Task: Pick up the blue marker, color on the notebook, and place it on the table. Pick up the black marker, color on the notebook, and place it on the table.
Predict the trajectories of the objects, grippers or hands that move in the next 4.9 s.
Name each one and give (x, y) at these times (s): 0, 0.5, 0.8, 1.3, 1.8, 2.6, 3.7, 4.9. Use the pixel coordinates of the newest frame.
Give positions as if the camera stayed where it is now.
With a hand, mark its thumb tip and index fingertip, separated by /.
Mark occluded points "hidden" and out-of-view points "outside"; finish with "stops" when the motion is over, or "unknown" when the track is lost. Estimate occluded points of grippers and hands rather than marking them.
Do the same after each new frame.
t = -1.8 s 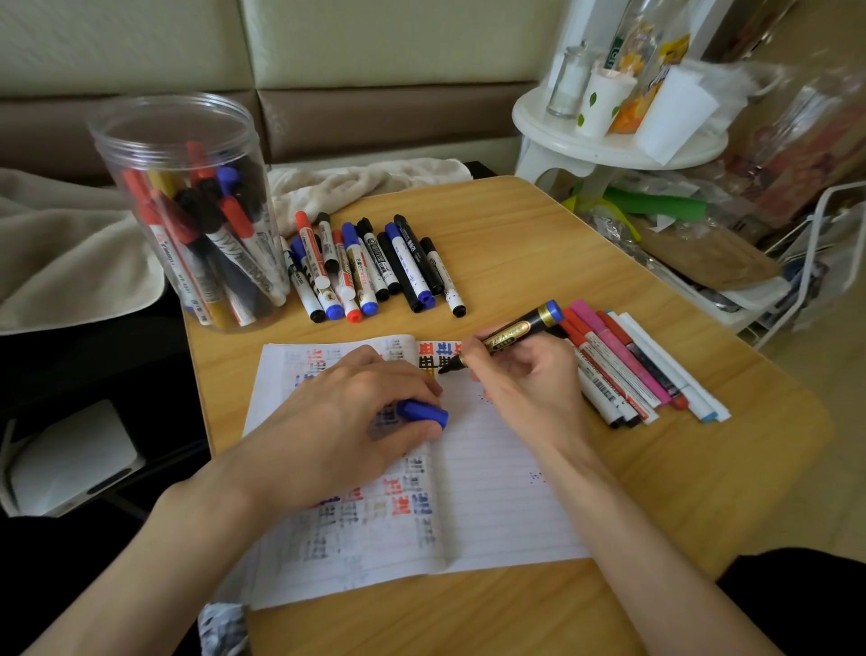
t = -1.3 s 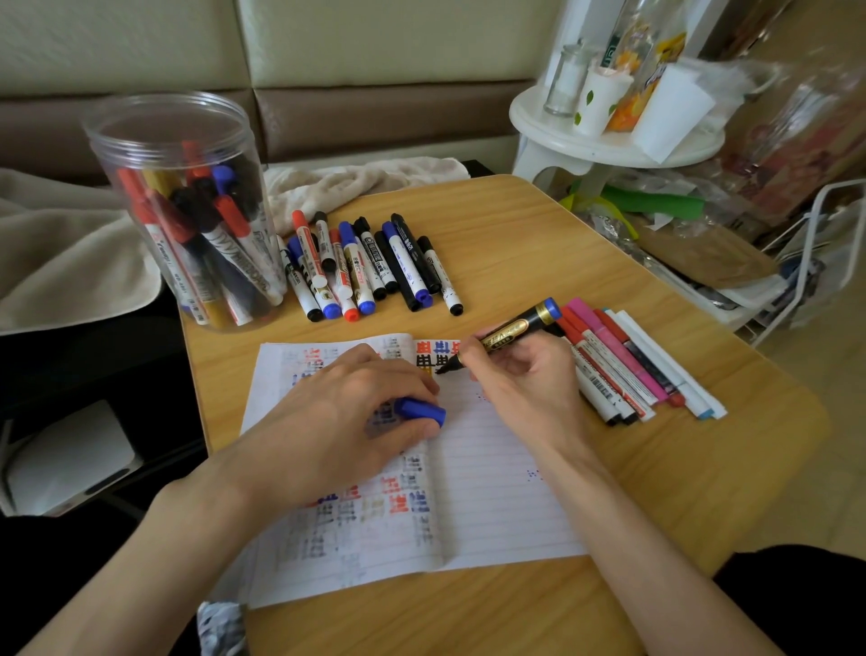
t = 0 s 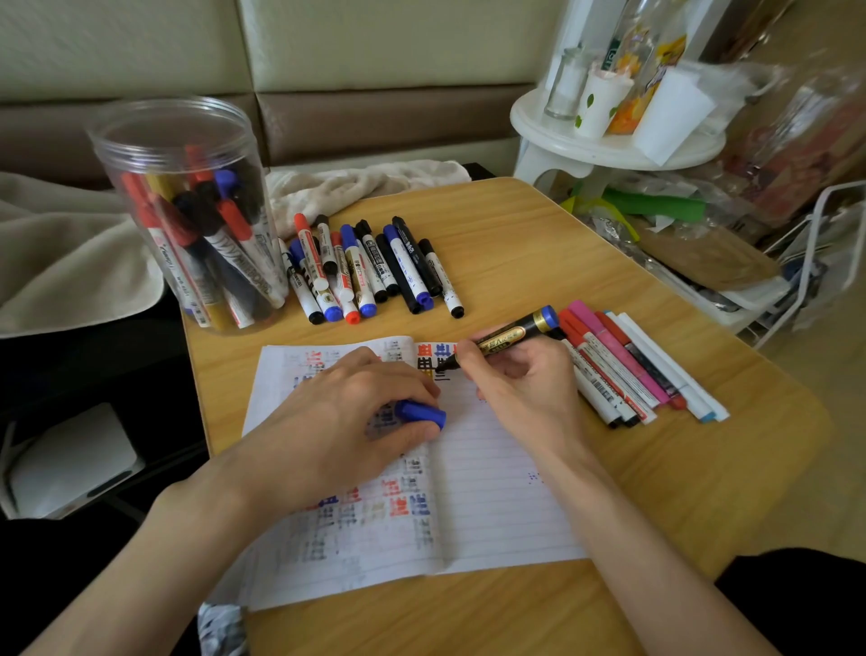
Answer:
black and gold marker with blue ends: (503, 339) (505, 338) (505, 339) (508, 338) (534, 324) (486, 339) (590, 332) (694, 349)
blue marker cap: (422, 414) (421, 413) (421, 413) (420, 413) (414, 380) (413, 349) (520, 305) (652, 324)
left hand: (439, 428)/(447, 399) (439, 428)/(447, 399) (440, 428)/(448, 399) (440, 429)/(447, 398) (432, 382)/(434, 373) (433, 357)/(435, 342) (470, 367)/(472, 300) (484, 350)/(494, 321)
right hand: (460, 346)/(466, 370) (464, 343)/(468, 367) (466, 349)/(472, 372) (466, 348)/(469, 367) (487, 335)/(487, 331) (508, 335)/(494, 326) (557, 352)/(565, 347) (662, 335)/(662, 331)

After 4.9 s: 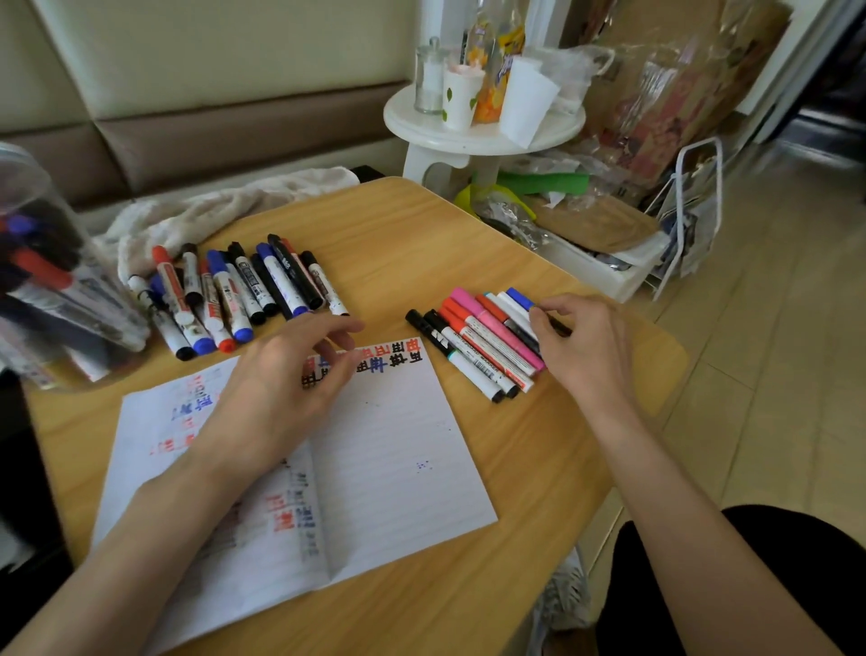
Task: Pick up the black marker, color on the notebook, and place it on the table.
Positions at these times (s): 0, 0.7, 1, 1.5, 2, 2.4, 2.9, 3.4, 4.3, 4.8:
white marker with black ends: (325, 285) (325, 285) (328, 287) (400, 276) (385, 317) (364, 328) (410, 309) (401, 324) stops
black marker cap: (309, 258) (309, 258) (308, 259) (358, 304) (324, 346) (309, 358) (288, 386) (289, 395) stops
left hand: (357, 354)/(365, 324) (271, 358)/(284, 326) (274, 361)/(289, 330) (316, 355)/(314, 312) (321, 351)/(327, 337) (310, 355)/(320, 370) (294, 388)/(311, 373) (297, 394)/(315, 380) stops
right hand: (534, 306)/(537, 303) (332, 323)/(358, 300) (339, 320)/(361, 309) (445, 247)/(447, 251) (358, 309)/(364, 332) (337, 325)/(334, 349) (379, 309)/(380, 327) (358, 343)/(362, 345) (350, 351)/(355, 353) (352, 355)/(356, 353)

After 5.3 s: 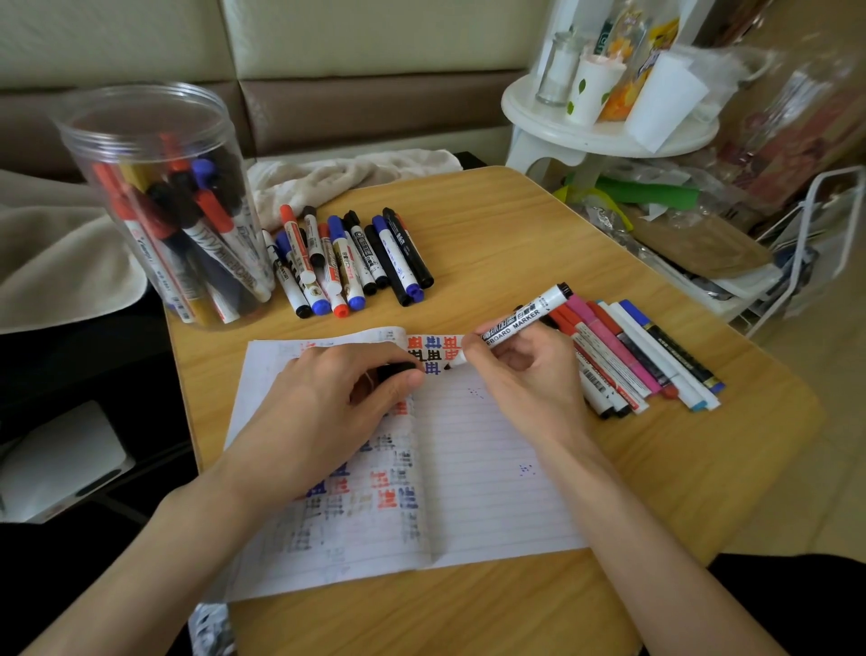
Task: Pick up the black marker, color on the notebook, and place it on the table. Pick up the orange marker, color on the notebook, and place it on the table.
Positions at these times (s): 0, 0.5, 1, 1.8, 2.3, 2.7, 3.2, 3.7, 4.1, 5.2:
white marker with black ends: (513, 322) (517, 320) (510, 323) (513, 323) (514, 322) (524, 320) (521, 325) (489, 346) (490, 357) (681, 331)
black marker cap: (394, 371) (394, 372) (394, 373) (393, 372) (391, 370) (404, 363) (424, 352) (419, 346) (423, 352) (642, 297)
left hand: (422, 371)/(430, 363) (421, 370)/(429, 363) (421, 371)/(427, 363) (420, 371)/(429, 361) (417, 368)/(425, 362) (401, 371)/(427, 335) (430, 367)/(430, 346) (441, 357)/(442, 337) (436, 363)/(440, 346) (521, 345)/(515, 317)
right hand: (467, 341)/(470, 342) (470, 342)/(474, 339) (462, 338)/(467, 344) (466, 341)/(469, 345) (470, 337)/(472, 342) (478, 337)/(476, 332) (480, 339)/(483, 333) (514, 346)/(505, 335) (508, 366)/(501, 343) (688, 332)/(689, 333)

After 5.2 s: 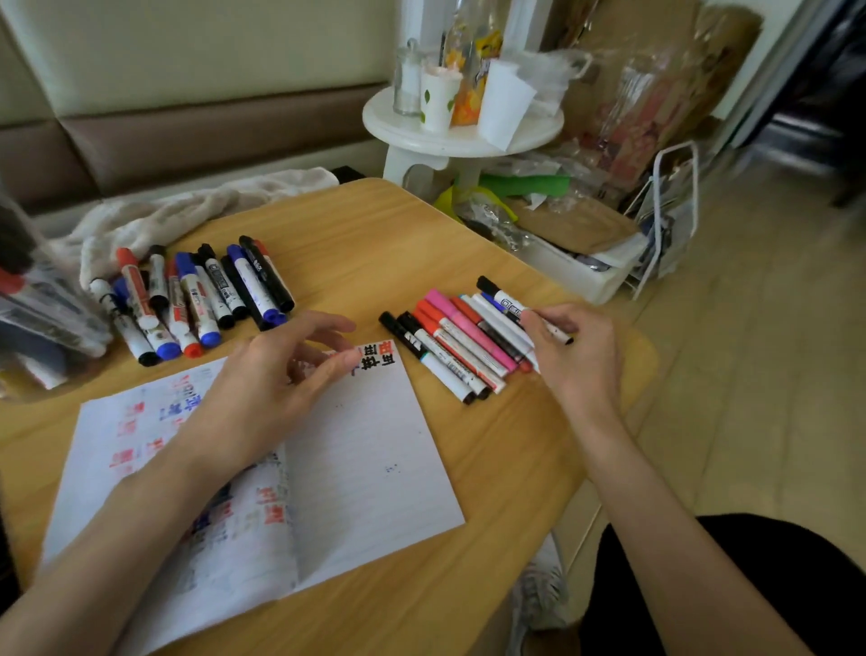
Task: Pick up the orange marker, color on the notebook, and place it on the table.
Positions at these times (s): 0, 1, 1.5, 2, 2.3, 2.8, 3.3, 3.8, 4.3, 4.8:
white marker with black ends: (524, 311) (539, 325) stops
orange and white marker: (273, 271) (273, 271) (273, 271) (273, 271) (278, 275) (295, 281) (342, 270) (360, 334) (372, 338) (411, 309)
orange marker cap: (261, 249) (261, 249) (251, 251) (242, 252) (237, 253) (255, 258) (277, 293) (280, 364) (296, 368) (265, 406)
left hand: (357, 354)/(359, 326) (342, 353)/(344, 329) (265, 406)/(258, 359) (253, 391)/(256, 354) (251, 375)/(254, 348) (252, 374)/(256, 346) (256, 372)/(245, 318) (295, 366)/(303, 357) (318, 367)/(323, 379) (286, 409)/(294, 396)
right hand: (530, 311)/(533, 311) (472, 303)/(479, 292) (295, 322)/(314, 297) (262, 280)/(282, 289) (277, 293)/(285, 289) (304, 295)/(311, 295) (343, 249)/(349, 263) (341, 323)/(342, 342) (344, 340)/(342, 358) (381, 311)/(374, 319)

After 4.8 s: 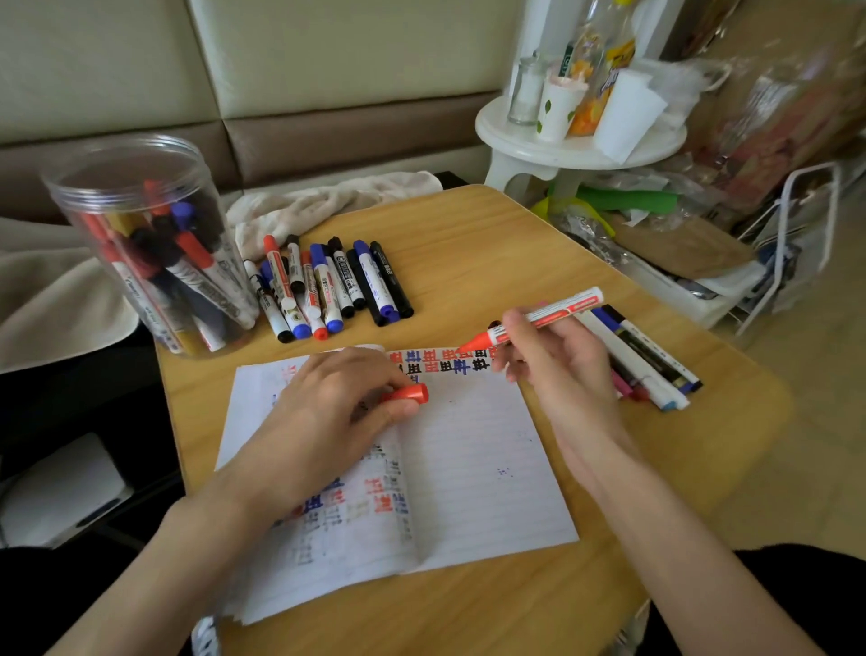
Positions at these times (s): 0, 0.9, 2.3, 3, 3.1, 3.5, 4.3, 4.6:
orange and white marker: (533, 319) (482, 332) (479, 338) stops
orange marker cap: (409, 395) (370, 424) stops
left hand: (415, 400)/(416, 388) (394, 434)/(404, 420) stops
right hand: (510, 318)/(499, 325) (434, 346)/(439, 348) (431, 358)/(435, 360) (436, 359)/(441, 363) (439, 358)/(441, 362) (433, 352)/(436, 356) (434, 352)/(437, 362) (432, 357)/(432, 363)

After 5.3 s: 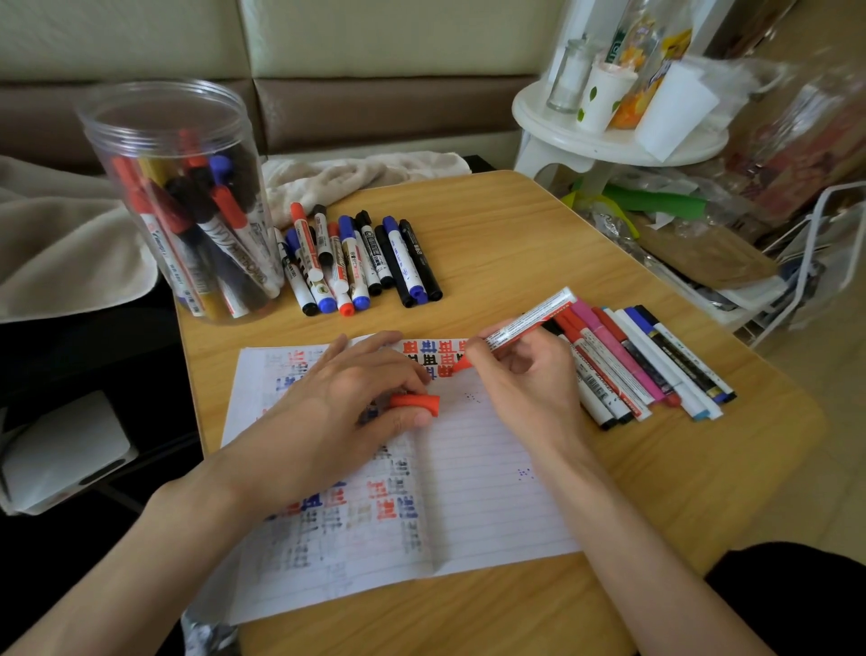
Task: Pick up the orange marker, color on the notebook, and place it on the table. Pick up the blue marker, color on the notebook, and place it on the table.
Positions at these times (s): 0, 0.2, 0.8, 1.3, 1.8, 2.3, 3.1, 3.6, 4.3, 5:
orange and white marker: (517, 327) (532, 323) (545, 338) (504, 349) (498, 352) (522, 353) (605, 358) (615, 379) stops
orange marker cap: (415, 403) (415, 381) (437, 371) (435, 357) (428, 349) (447, 334) (564, 327) (560, 329) hidden hidden
white marker with blue cap: (405, 260) (405, 260) (405, 260) (405, 260) (405, 260) (405, 260) (405, 260) (405, 260) (457, 260) (517, 336)
left hand: (426, 413)/(434, 396) (424, 393)/(429, 371) (450, 374)/(437, 361) (448, 364)/(440, 344) (435, 357)/(441, 338) (456, 359)/(459, 316) (447, 353)/(458, 309) (410, 337)/(419, 303) (404, 329)/(403, 284) (461, 355)/(453, 365)
right hand: (472, 345)/(474, 351) (480, 330)/(483, 339) (472, 347)/(476, 344) (512, 329)/(508, 343) (498, 365)/(491, 346) (509, 370)/(505, 351) (584, 333)/(598, 328) (429, 287)/(448, 274) (487, 245)/(497, 245) (502, 322)/(483, 359)

